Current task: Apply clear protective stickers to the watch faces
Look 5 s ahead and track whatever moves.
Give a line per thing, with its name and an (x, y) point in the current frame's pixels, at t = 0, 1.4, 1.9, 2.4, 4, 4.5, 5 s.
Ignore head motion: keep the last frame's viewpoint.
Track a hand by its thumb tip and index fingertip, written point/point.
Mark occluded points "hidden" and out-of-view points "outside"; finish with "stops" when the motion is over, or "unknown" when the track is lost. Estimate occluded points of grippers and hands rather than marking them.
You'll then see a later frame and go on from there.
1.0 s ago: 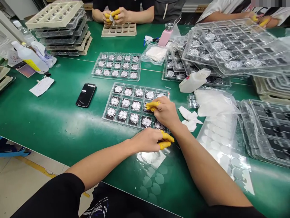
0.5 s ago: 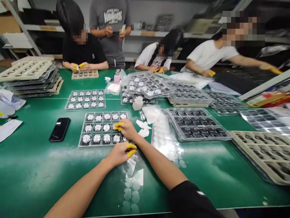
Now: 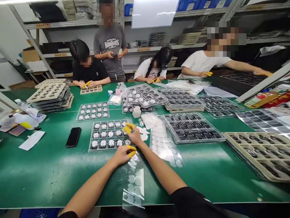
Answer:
clear tray of watch cases: (110, 134) (110, 134) (110, 134) (119, 139) (140, 99) (131, 106) (122, 113)
clear sheet of round stickers: (134, 182) (139, 175) (138, 174) (138, 172) (134, 174) (132, 170) (131, 176)
metal tweezers: hidden hidden (140, 152) (140, 153) (133, 154) (132, 153) (136, 153)

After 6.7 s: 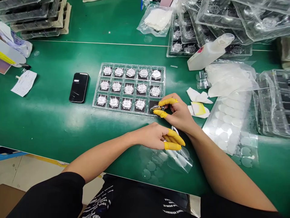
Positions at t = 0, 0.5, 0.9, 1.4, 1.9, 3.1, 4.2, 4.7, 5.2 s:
clear tray of watch cases: (130, 88) (130, 88) (130, 88) (130, 88) (130, 88) (130, 88) (127, 92) (137, 91) (144, 82)
silver watch case: (157, 108) (157, 109) (157, 108) (156, 109) (155, 109) (101, 68) stops
clear sheet of round stickers: (164, 160) (164, 161) (162, 161) (163, 162) (162, 160) (159, 151) stops
left hand: (180, 150)/(183, 146) (179, 151)/(181, 148) (176, 149)/(180, 148) (175, 148)/(180, 148) (176, 149)/(179, 147) (174, 154)/(178, 140) (173, 148)/(177, 141) stops
right hand: (154, 110)/(158, 107) (154, 111)/(158, 107) (154, 111)/(155, 104) (155, 111)/(155, 105) (156, 109)/(155, 105) (162, 106)/(163, 108) (162, 104)/(162, 107) (170, 95)/(174, 89) (176, 92)/(180, 84)

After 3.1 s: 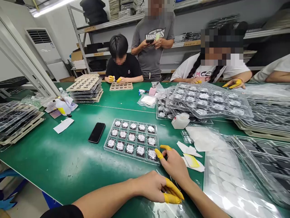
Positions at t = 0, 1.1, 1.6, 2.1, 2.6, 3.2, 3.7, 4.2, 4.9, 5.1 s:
clear tray of watch cases: (132, 139) (132, 138) (138, 138) (143, 133) (142, 131) (136, 130) (131, 129) stops
clear sheet of round stickers: (165, 211) (166, 209) (166, 209) (165, 208) outside outside (160, 217) (163, 211) (159, 198) (159, 198)
metal tweezers: hidden hidden hidden hidden hidden hidden (179, 197) (179, 184) (163, 157) (158, 153)
left hand: (181, 214)/(184, 198) (179, 206)/(183, 199) (180, 207)/(183, 198) (180, 207)/(185, 199) (180, 207)/(186, 203) (181, 208)/(190, 212) (179, 203)/(188, 205) (176, 185)/(181, 182) (169, 181)/(167, 169) (162, 173)/(160, 162)
right hand: (161, 154)/(163, 158) (161, 153)/(162, 156) (164, 146)/(167, 141) (169, 144)/(171, 139) (160, 134)/(163, 131) unknown

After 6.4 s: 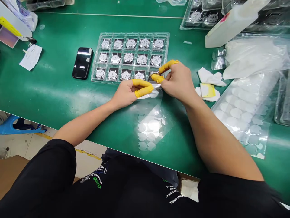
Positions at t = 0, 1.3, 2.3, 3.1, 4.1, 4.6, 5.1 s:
silver watch case: (154, 76) (149, 96) (148, 91) (148, 93) (148, 94) (149, 94) (146, 93)
metal tweezers: (146, 87) (144, 97) (142, 95) (140, 96) (141, 97) (141, 97) (139, 97)
white wiping cloth: (210, 77) (207, 74) hidden hidden outside outside outside
left hand: (154, 91)/(151, 89) (151, 107)/(152, 91) (150, 103)/(150, 86) stops
right hand: (150, 77)/(159, 74) (221, 83)/(214, 78) unknown

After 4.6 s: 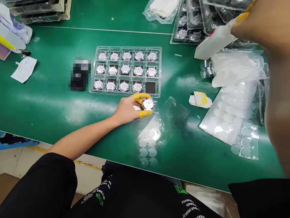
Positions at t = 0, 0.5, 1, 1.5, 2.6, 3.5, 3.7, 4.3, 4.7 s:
silver watch case: (148, 104) (146, 103) (147, 104) (147, 106) (146, 106) (150, 111) (151, 113) (150, 110) (149, 106)
metal tweezers: (140, 107) (138, 107) (139, 108) (139, 107) (139, 108) (142, 111) (150, 102) (165, 109) (162, 110)
white wiping cloth: (237, 17) (238, 11) (155, 108) (155, 112) (149, 106) (166, 98) (168, 97) stops
left hand: (149, 113)/(150, 98) (150, 114)/(148, 97) (150, 115)/(148, 99) (150, 116)/(148, 100) (148, 115)/(150, 101) (150, 118)/(153, 106) (150, 118)/(155, 109) (150, 117)/(154, 105) (151, 117)/(150, 101)

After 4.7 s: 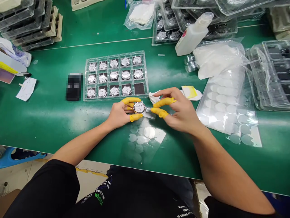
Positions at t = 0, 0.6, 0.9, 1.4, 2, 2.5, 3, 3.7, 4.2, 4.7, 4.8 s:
silver watch case: (139, 107) (139, 108) (139, 108) (138, 108) (139, 108) (139, 108) (139, 108) (139, 109) (142, 108) (139, 89) hidden
metal tweezers: (150, 109) (132, 111) (132, 111) (132, 111) (133, 112) (133, 112) (134, 112) (133, 113) (138, 115) stops
white wiping cloth: (192, 96) (192, 96) (192, 96) (192, 96) (185, 93) (192, 85) (162, 104) stops
small yellow and white pad: (189, 92) (189, 92) (189, 92) (189, 92) (189, 92) (189, 92) (182, 88) (147, 108) (151, 107) (155, 105) hidden
left hand: (142, 118)/(140, 102) (142, 118)/(140, 103) (142, 118)/(141, 103) (141, 118)/(141, 103) (142, 117)/(140, 103) (141, 117)/(140, 103) (142, 117)/(140, 102) (141, 119)/(141, 105) (143, 118)/(142, 101) (144, 118)/(142, 106) (143, 118)/(141, 109)
right hand: (156, 109)/(156, 110) (141, 108)/(143, 108) (141, 109)/(143, 109) (140, 109)/(142, 109) (186, 102)/(189, 99) (202, 80)/(207, 77) (177, 91)/(183, 84) (145, 111)/(150, 111) (141, 107)/(147, 105) (135, 86)/(139, 83) (128, 90)/(132, 88)

